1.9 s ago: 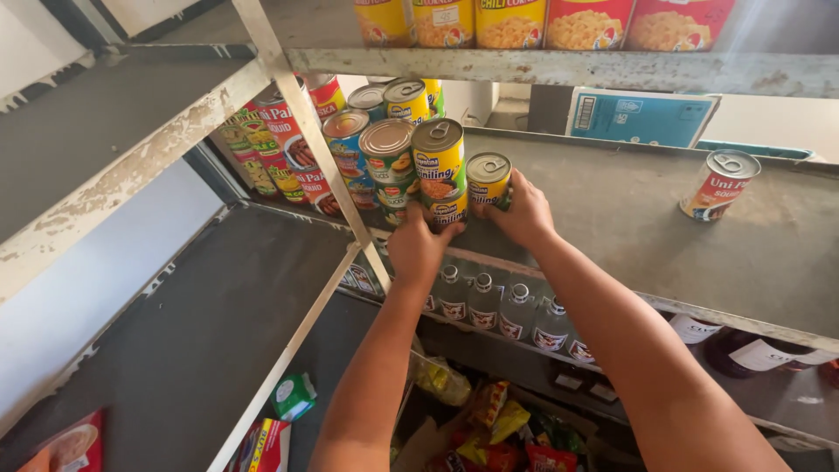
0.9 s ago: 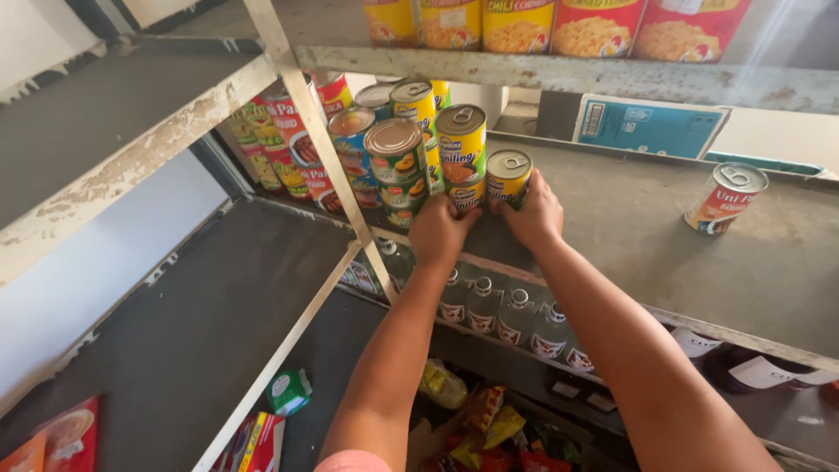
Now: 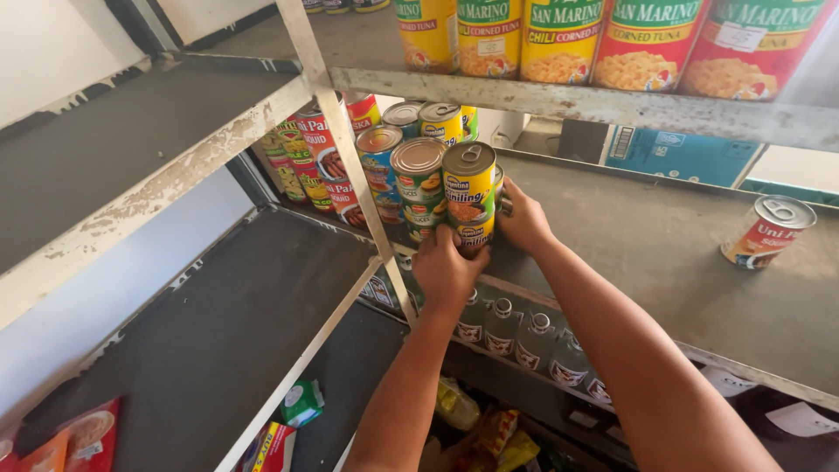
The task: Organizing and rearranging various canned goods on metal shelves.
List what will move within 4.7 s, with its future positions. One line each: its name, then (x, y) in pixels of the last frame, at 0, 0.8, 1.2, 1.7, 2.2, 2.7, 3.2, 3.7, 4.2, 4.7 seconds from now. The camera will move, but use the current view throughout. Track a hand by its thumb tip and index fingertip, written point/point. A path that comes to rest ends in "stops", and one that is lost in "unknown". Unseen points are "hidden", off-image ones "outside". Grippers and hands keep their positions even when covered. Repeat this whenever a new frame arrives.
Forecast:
red Uni Pak squid can: (767, 232) (767, 232) (767, 232) (767, 232) (790, 214) (831, 234) outside outside outside outside
left hand: (484, 248)/(455, 242) (482, 251)/(450, 241) (492, 254)/(460, 247) (749, 300)/(749, 260) (805, 240)/(825, 197) outside outside (797, 337)/outside (837, 320)/outside (810, 348)/(808, 338)
right hand: (496, 209)/(503, 174) (493, 213)/(495, 180) (520, 216)/(527, 189) (775, 291)/(773, 282) outside outside outside (836, 308)/outside outside outside

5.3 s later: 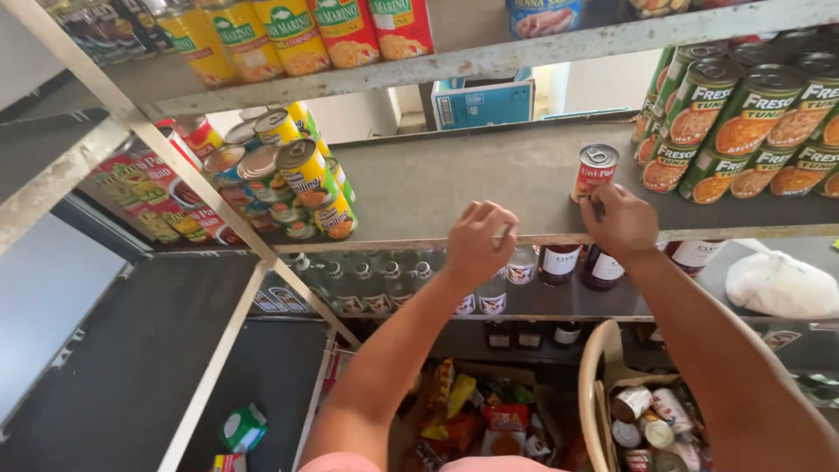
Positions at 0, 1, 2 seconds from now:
stack of blue Vienna sausage cans: (544, 16) (544, 16) outside
left hand: (512, 228)/(511, 224) outside outside
right hand: (583, 199)/(597, 199) outside outside

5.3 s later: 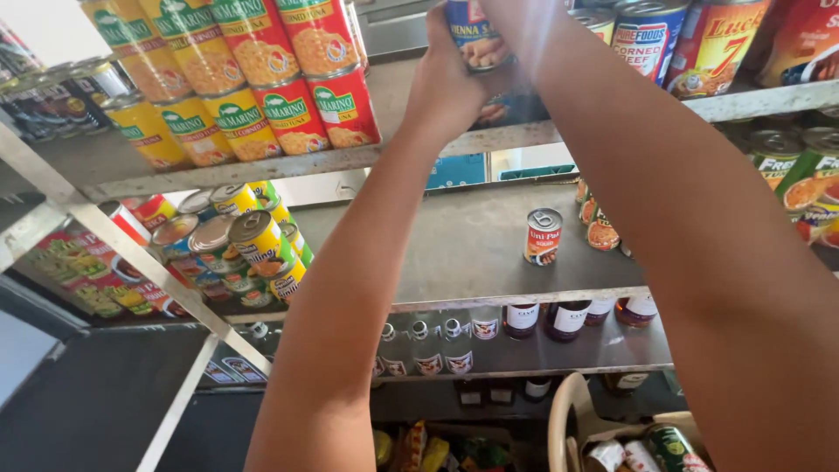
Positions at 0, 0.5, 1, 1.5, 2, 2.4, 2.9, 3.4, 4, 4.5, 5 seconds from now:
stack of blue Vienna sausage cans: (477, 37) (445, 26) (475, 79) (473, 87) stops
left hand: (515, 71)/(453, 11) (500, 78)/(446, 29) (492, 109)/(423, 56) (536, 339)/(529, 311) (754, 371)/(753, 339) outside outside outside outside outside outside
right hand: (493, 25)/(502, 21) (464, 4)/(474, 8) (514, 130)/(552, 67) (539, 301)/(531, 270) (790, 392)/(775, 370) outside outside outside outside outside outside

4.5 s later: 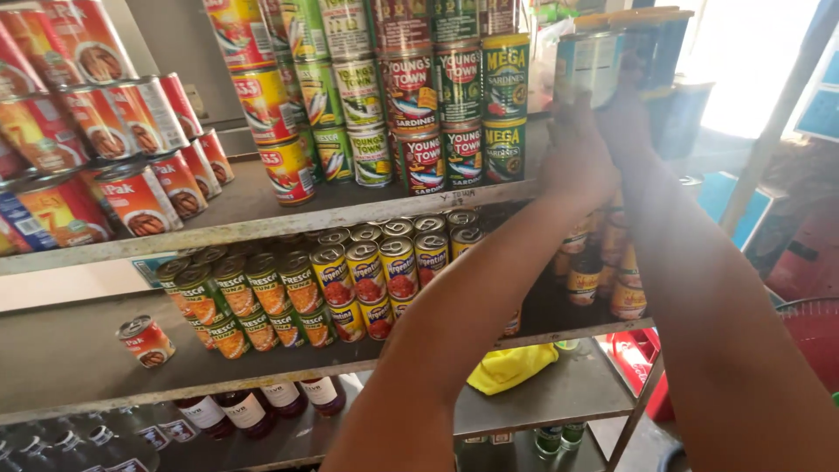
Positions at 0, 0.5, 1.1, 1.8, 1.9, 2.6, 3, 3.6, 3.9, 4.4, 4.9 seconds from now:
stack of two blue, white and yellow milk cans: (587, 85) (614, 82) (659, 99) (76, 406) outside outside outside outside outside outside outside
left hand: (606, 161)/(580, 89) (609, 123)/(573, 68) (684, 113)/(623, 52) (164, 432)/(139, 316) outside/(41, 367) outside outside outside outside outside outside
right hand: (578, 98)/(629, 59) (572, 103)/(616, 69) (623, 148)/(640, 129) (151, 408)/(191, 342) (64, 458)/(111, 384) outside outside outside outside outside outside

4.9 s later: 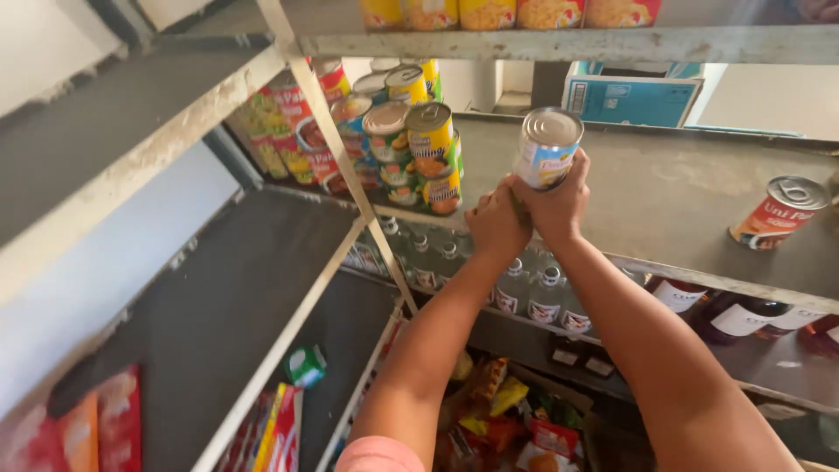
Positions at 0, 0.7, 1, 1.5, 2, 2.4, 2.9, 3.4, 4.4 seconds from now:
stack of two yellow Giniling cans: (437, 159) (435, 162) (438, 159) (482, 162) (560, 155) (599, 143) stops
stack of two blue, white and yellow milk cans: (545, 160) (533, 167) (572, 164) (635, 180) (643, 180) (649, 175) (653, 179) (652, 185) (635, 185)
left hand: (525, 212)/(506, 180) (439, 203)/(406, 184) (450, 203)/(407, 175) (489, 209)/(451, 176) (562, 206)/(524, 170) (596, 197)/(557, 159) (489, 176)/(485, 139) (466, 153)/(472, 125) (436, 199)/(432, 166)
right hand: (512, 177)/(567, 150) (502, 184)/(557, 152) (536, 176)/(603, 154) (590, 194)/(670, 178) (598, 187)/(681, 177) (600, 184)/(684, 174) (606, 187)/(680, 182) (610, 192)/(684, 185) (429, 172)/(453, 108)

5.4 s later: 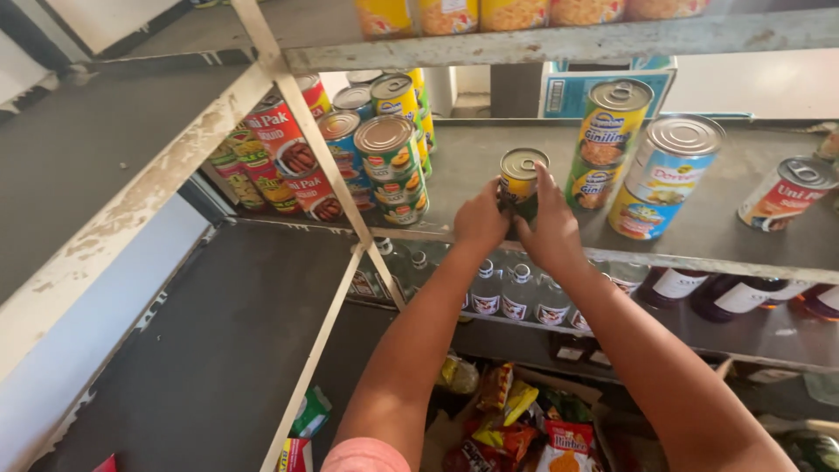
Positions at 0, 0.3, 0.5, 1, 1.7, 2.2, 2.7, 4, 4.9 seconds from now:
single yellow Giniling can: (523, 181) (542, 178) stops
stack of two yellow Giniling cans: (400, 110) (400, 110) (400, 110) (400, 110) (398, 113) (427, 129) (463, 130) (479, 142) (505, 154)
left hand: (508, 208)/(499, 177) (527, 205)/(518, 179) (525, 207)/(518, 188) (435, 204)/(437, 195) (434, 202)/(432, 193) (439, 203)/(436, 176) (453, 184)/(431, 157) (494, 159)/(465, 135) (635, 243)/(619, 202)
right hand: (516, 221)/(542, 162) (529, 234)/(547, 185) (522, 230)/(532, 190) (428, 167)/(433, 129) (410, 169)/(418, 127) (430, 178)/(450, 139) (453, 182)/(488, 144) (617, 228)/(690, 183) (636, 221)/(665, 187)

